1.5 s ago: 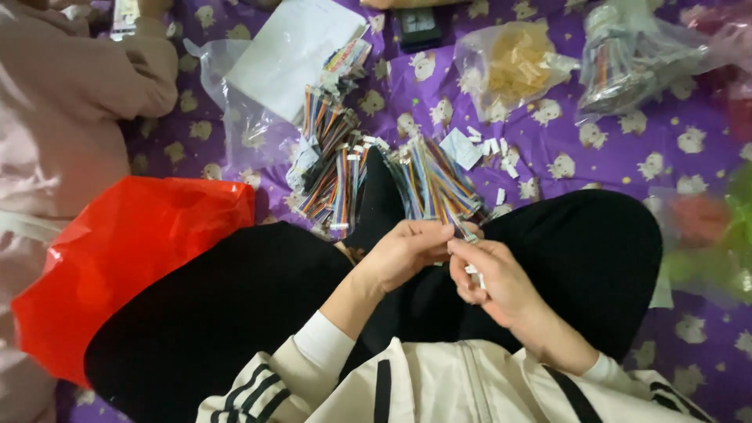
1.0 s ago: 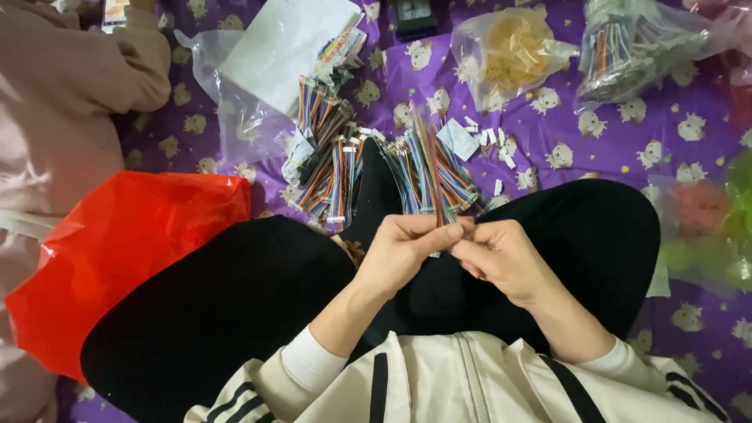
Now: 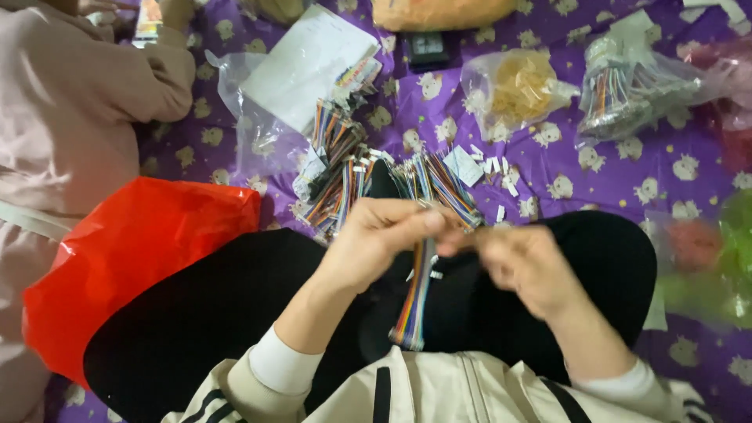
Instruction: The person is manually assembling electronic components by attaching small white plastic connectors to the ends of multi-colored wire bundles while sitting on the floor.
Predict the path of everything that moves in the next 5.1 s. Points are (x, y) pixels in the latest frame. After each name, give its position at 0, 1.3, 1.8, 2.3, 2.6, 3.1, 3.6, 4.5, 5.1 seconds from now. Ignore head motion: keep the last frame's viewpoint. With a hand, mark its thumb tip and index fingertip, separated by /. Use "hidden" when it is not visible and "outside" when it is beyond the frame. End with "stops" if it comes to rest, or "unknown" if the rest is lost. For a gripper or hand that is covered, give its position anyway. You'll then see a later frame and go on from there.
multi-colored ribbon wire: (416, 288) (413, 296) (408, 294) (407, 292) (394, 300) (392, 298) (387, 300) (378, 298) (373, 297)
handful of white connectors: hidden hidden (484, 269) (478, 263) (458, 255) (461, 260) (475, 266) (489, 286) (481, 264)
small white plastic connector: hidden hidden hidden hidden hidden (449, 245) (441, 270) (447, 272) (440, 273)
left hand: (442, 216)/(452, 217) (455, 252)/(453, 267) (454, 254)/(457, 255) (446, 252)/(452, 260) (430, 259)/(438, 265) (433, 264)/(439, 268) (434, 282)/(438, 288) (433, 284)/(429, 294) (425, 282)/(429, 294)
right hand: (466, 254)/(474, 275) (450, 231)/(437, 237) (458, 218)/(447, 246) (470, 210)/(436, 230) (464, 234)/(439, 216) (454, 236)/(430, 224) (442, 270)/(432, 263) (458, 272)/(440, 262) (450, 274)/(440, 261)

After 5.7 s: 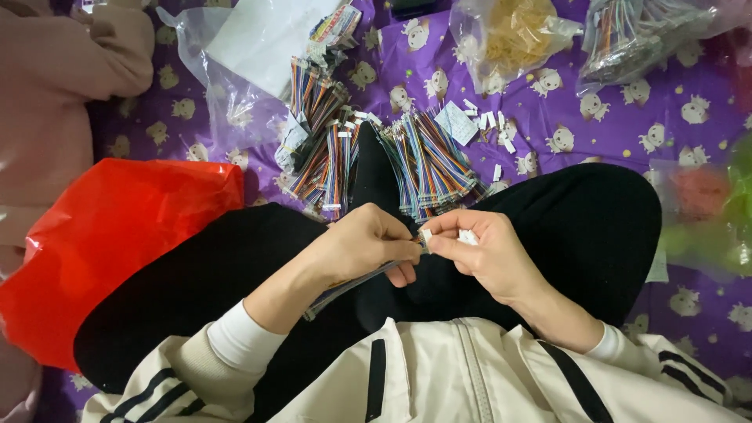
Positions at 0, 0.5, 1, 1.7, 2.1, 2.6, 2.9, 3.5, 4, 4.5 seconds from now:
multi-colored ribbon wire: (364, 276) (363, 263) (411, 248) (401, 235) (403, 235) (411, 240) (407, 236) (343, 164) (341, 178) (341, 178)
handful of white connectors: (468, 237) (471, 243) (463, 246) (462, 238) (458, 240) (461, 235) (460, 238) (476, 199) (488, 171) hidden
small white plastic connector: (427, 239) (433, 240) (432, 244) (428, 232) (426, 235) (426, 236) (427, 232) (348, 147) (365, 124) (365, 124)
left hand: (414, 251)/(418, 263) (410, 247)/(413, 256) (403, 243)/(406, 263) (404, 242)/(400, 251) (407, 246)/(410, 258) (402, 236)/(402, 245) (406, 243)/(406, 252) (358, 174)/(343, 149) (445, 194)/(422, 198) (428, 187)/(419, 189)
right hand: (431, 243)/(428, 233) (433, 246)/(429, 238) (427, 242)/(424, 239) (425, 232)/(421, 225) (424, 233)/(419, 227) (426, 237)/(421, 227) (426, 234)/(423, 228) (416, 187)/(440, 178) (475, 138)/(479, 157) (463, 161)/(455, 163)

